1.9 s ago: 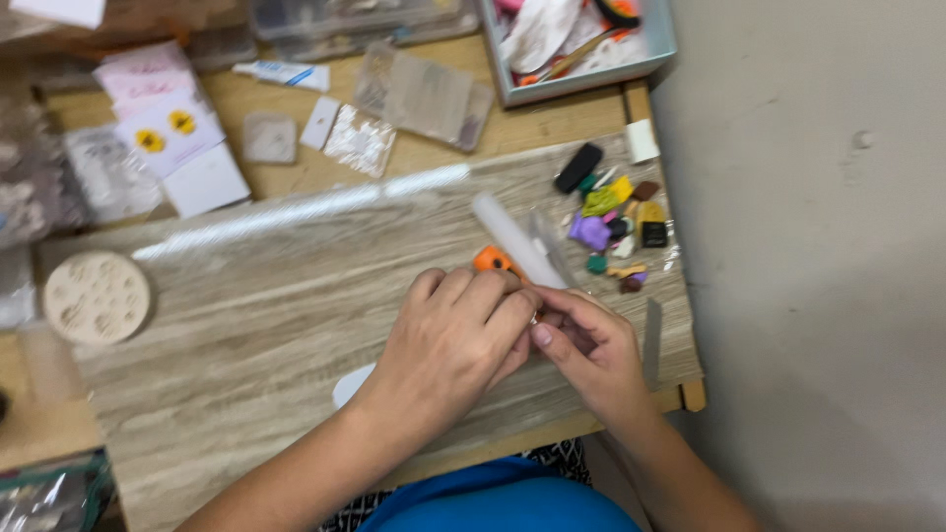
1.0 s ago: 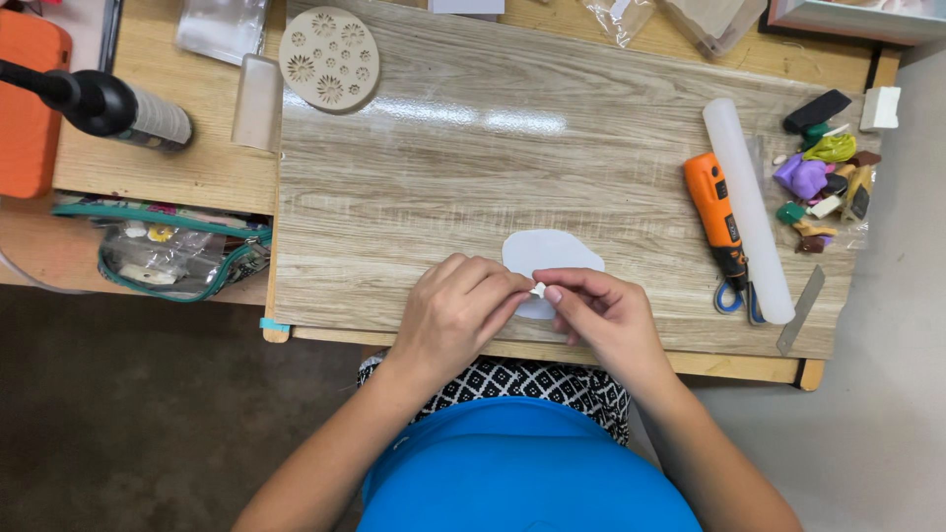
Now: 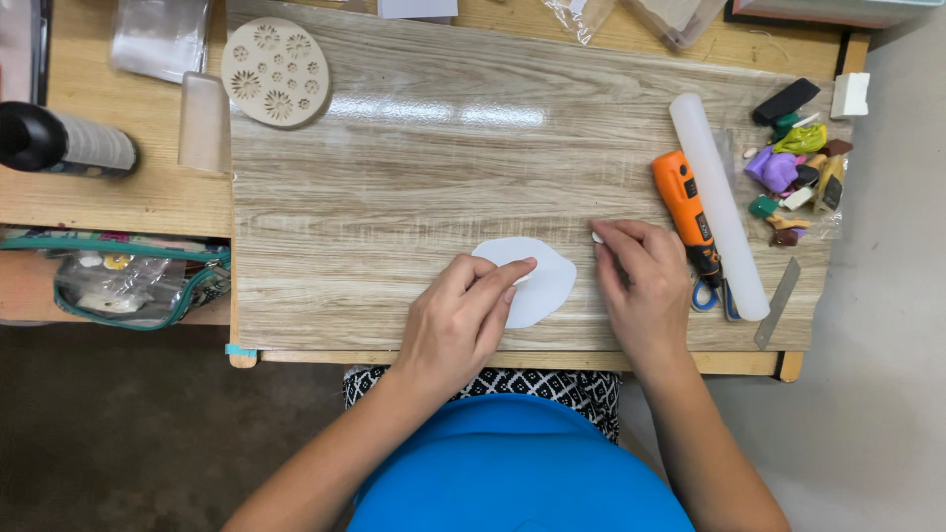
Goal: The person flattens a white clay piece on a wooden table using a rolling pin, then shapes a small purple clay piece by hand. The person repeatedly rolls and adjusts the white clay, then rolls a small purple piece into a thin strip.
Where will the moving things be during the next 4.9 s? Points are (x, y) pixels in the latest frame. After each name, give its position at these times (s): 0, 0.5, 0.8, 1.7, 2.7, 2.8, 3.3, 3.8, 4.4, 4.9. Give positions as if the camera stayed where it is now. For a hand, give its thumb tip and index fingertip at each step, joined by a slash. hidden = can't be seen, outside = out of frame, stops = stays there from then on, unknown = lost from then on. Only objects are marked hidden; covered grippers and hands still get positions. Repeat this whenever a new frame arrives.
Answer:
small white clay piece: (597, 236) (602, 231) (602, 231) (602, 231) (602, 231) (602, 231) (602, 231) (602, 231) (606, 228) (706, 229)
thin white clay sliver: (525, 278) (543, 291) (537, 299) (535, 313) hidden hidden hidden (615, 250) hidden hidden
left hand: (506, 288)/(526, 271) (524, 284)/(548, 280) (524, 298)/(531, 287) (539, 325)/(541, 308) (554, 335)/(561, 333) (556, 343)/(561, 338) (560, 341)/(565, 331) (586, 257)/(588, 239) (591, 239)/(594, 214) (690, 230)/(686, 220)
right hand: (599, 241)/(596, 227) (554, 294)/(551, 284) (548, 296)/(545, 288) (533, 334)/(540, 303) (553, 338)/(554, 315) (553, 342)/(554, 323) (558, 342)/(558, 326) (615, 249)/(615, 242) (609, 234)/(608, 214) (719, 228)/(694, 227)

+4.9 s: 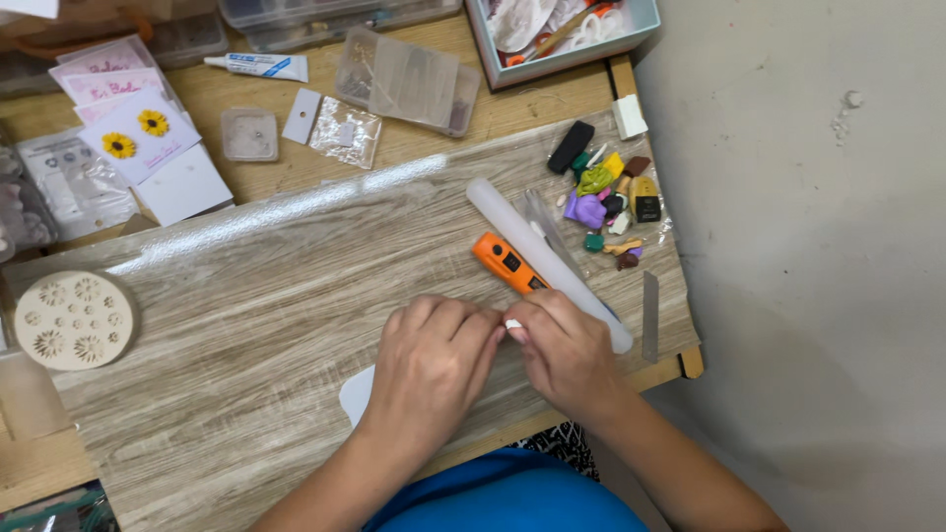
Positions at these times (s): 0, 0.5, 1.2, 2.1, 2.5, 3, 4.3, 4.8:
small white clay piece: (513, 324) (591, 245) hidden hidden hidden hidden hidden hidden
angular purple clay block: (591, 211) (591, 211) hidden hidden hidden hidden (590, 196) (607, 195)
lime green clay lump: (596, 179) (596, 179) (596, 179) (596, 179) (596, 179) (596, 179) (626, 191) hidden
left hand: (500, 330)/(494, 320) (582, 230)/(567, 212) (605, 217)/(569, 201) (601, 224)/(578, 209) (597, 224)/(568, 214) (583, 228)/(561, 218) (585, 225)/(567, 201) (600, 218)/(586, 193)
right hand: (519, 324)/(508, 320) (582, 252)/(597, 240) (580, 257)/(594, 240) (624, 220)/(599, 175) (626, 207)/(618, 172) (601, 208)/(608, 168) (637, 197)/(642, 174) (618, 204)/(627, 163)

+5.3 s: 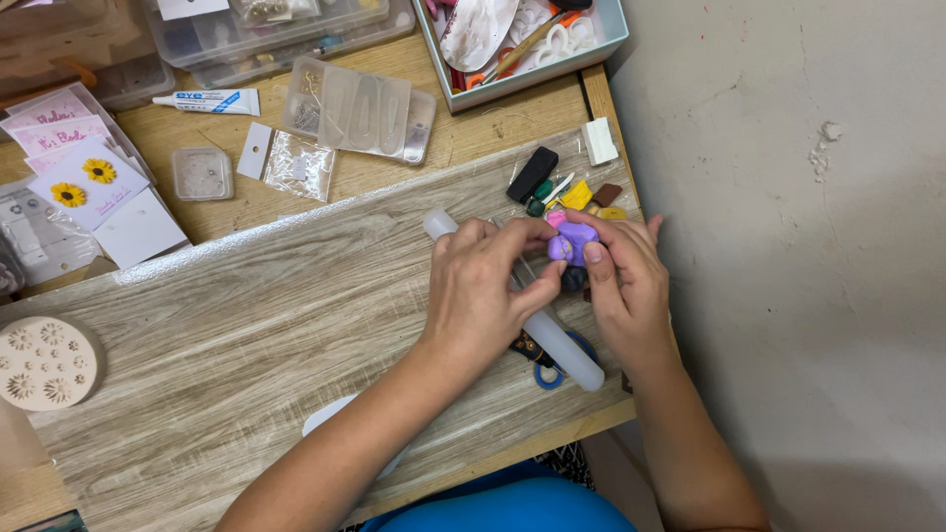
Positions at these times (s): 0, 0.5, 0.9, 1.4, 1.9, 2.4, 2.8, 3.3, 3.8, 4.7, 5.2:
rounded purple clay lump: (560, 248) (527, 229) (517, 228) (518, 232) (561, 263) (474, 375) (395, 454) (361, 487) (300, 452) (364, 357) (366, 354)
angular purple clay block: (579, 239) (562, 234) (549, 218) stops
small purple clay piece: hidden hidden hidden hidden hidden hidden hidden (390, 482) (379, 458) (443, 407) (418, 436)
left hand: (560, 269)/(549, 241) (530, 252)/(515, 216) (518, 249)/(512, 214) (507, 252)/(517, 212) (557, 284)/(567, 229) (473, 407)/(470, 371) (373, 482)/(384, 447) (325, 509)/(353, 478) (298, 491)/(275, 449) (357, 379)/(330, 345) (387, 493)/(401, 460)
right hand: (596, 242)/(572, 216) (571, 246)/(576, 213) (523, 273)/(536, 230) (541, 268)/(543, 250) (569, 271)/(576, 264) (487, 396)/(491, 376) (405, 463)/(405, 461) (387, 479)/(390, 480) (382, 479)/(372, 439) (438, 409)/(436, 403) (409, 466)/(428, 468)

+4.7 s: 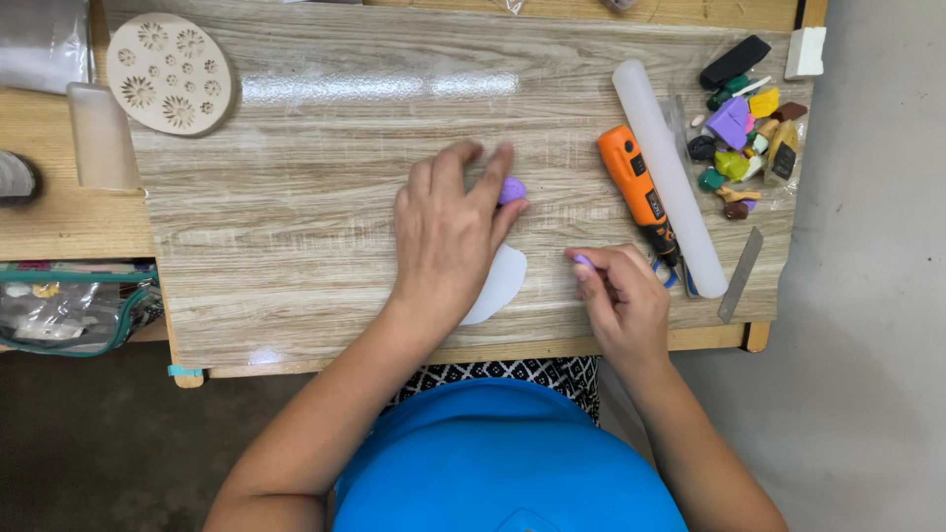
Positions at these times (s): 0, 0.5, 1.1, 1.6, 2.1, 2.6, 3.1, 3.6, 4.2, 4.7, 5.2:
small purple clay piece: (582, 262) (560, 277) (525, 301) (538, 318) (578, 309) (531, 320) (472, 329) (465, 333) (458, 330) (516, 331) (599, 284)
left hand: (520, 200)/(505, 155) (552, 305)/(543, 292) (535, 307)/(542, 312) (529, 299)/(534, 331) (481, 319)/(518, 303) (511, 328)/(522, 308) (465, 339)/(482, 334) (455, 329)/(470, 335) (467, 336)/(471, 332) (492, 326)/(487, 332) (498, 228)/(477, 228)
right hand: (579, 261)/(572, 257) (535, 307)/(554, 314) (531, 342)/(531, 277) (526, 348)/(532, 283) (581, 318)/(562, 279) (541, 320)/(515, 303) (471, 344)/(463, 309) (448, 343)/(441, 323) (472, 343)/(471, 322) (511, 332)/(513, 316) (593, 287)/(588, 279)

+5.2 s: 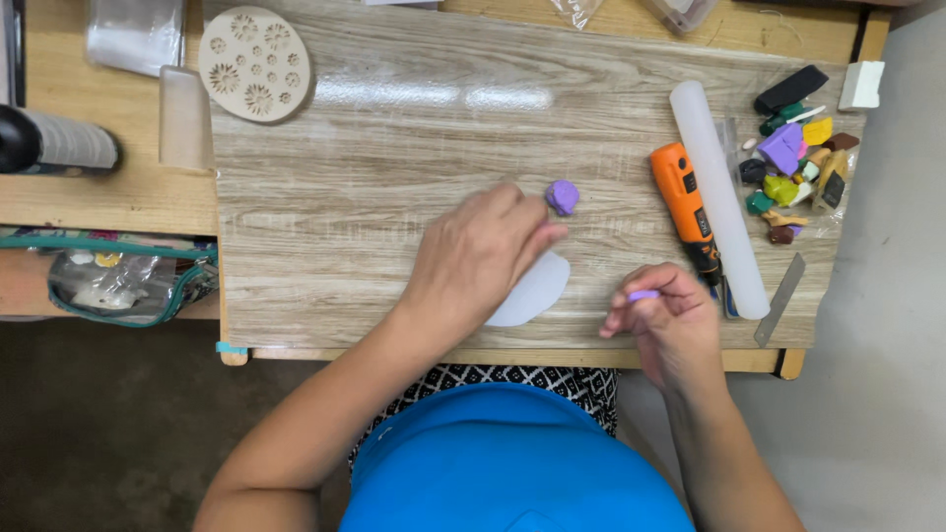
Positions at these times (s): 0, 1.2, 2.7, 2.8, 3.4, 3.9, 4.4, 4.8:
small purple clay piece: (643, 296) (624, 282) (620, 316) (603, 316) (603, 319) (599, 310) (595, 301) (592, 294)
left hand: (558, 232)/(533, 231) (570, 211)/(576, 162) (477, 277)/(484, 266) (479, 276)/(483, 267) (492, 292)/(496, 278) (486, 288)/(490, 272) stops
right hand: (638, 298)/(631, 291) (631, 284)/(611, 270) (597, 311)/(616, 315) (591, 310)/(611, 312) (592, 372)/(604, 316) (574, 354)/(591, 287) (561, 328)/(585, 259) (563, 335)/(594, 258)

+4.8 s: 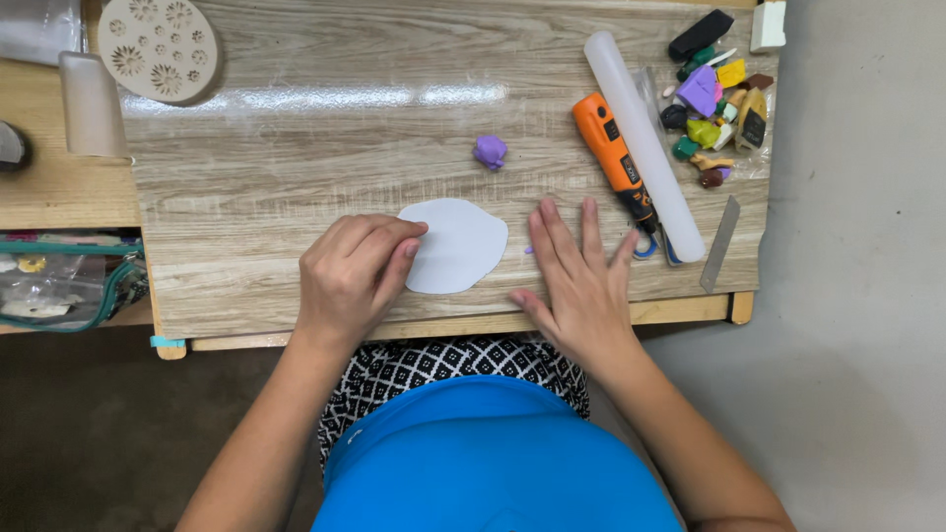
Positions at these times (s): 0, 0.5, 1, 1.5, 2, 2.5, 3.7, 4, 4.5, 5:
small purple clay piece: (534, 250) (537, 247) (548, 235) (551, 231) (555, 236) (554, 241) (558, 239) (557, 237) (553, 239) hidden
left hand: (414, 238)/(421, 232) (422, 244)/(423, 237) (422, 243)/(426, 236) (420, 242)/(423, 235) (418, 241)/(422, 234) (421, 239)/(425, 235) (424, 242)/(427, 240) (421, 243)/(423, 241) (430, 252)/(429, 247) (637, 218)/(646, 202)
right hand: (508, 293)/(532, 214) (514, 288)/(541, 208) (531, 292)/(559, 217) (542, 304)/(567, 229) (552, 314)/(580, 237) (533, 319)/(569, 234) (499, 337)/(516, 257) (491, 338)/(507, 261) (510, 337)/(515, 272) (657, 238)/(697, 201)

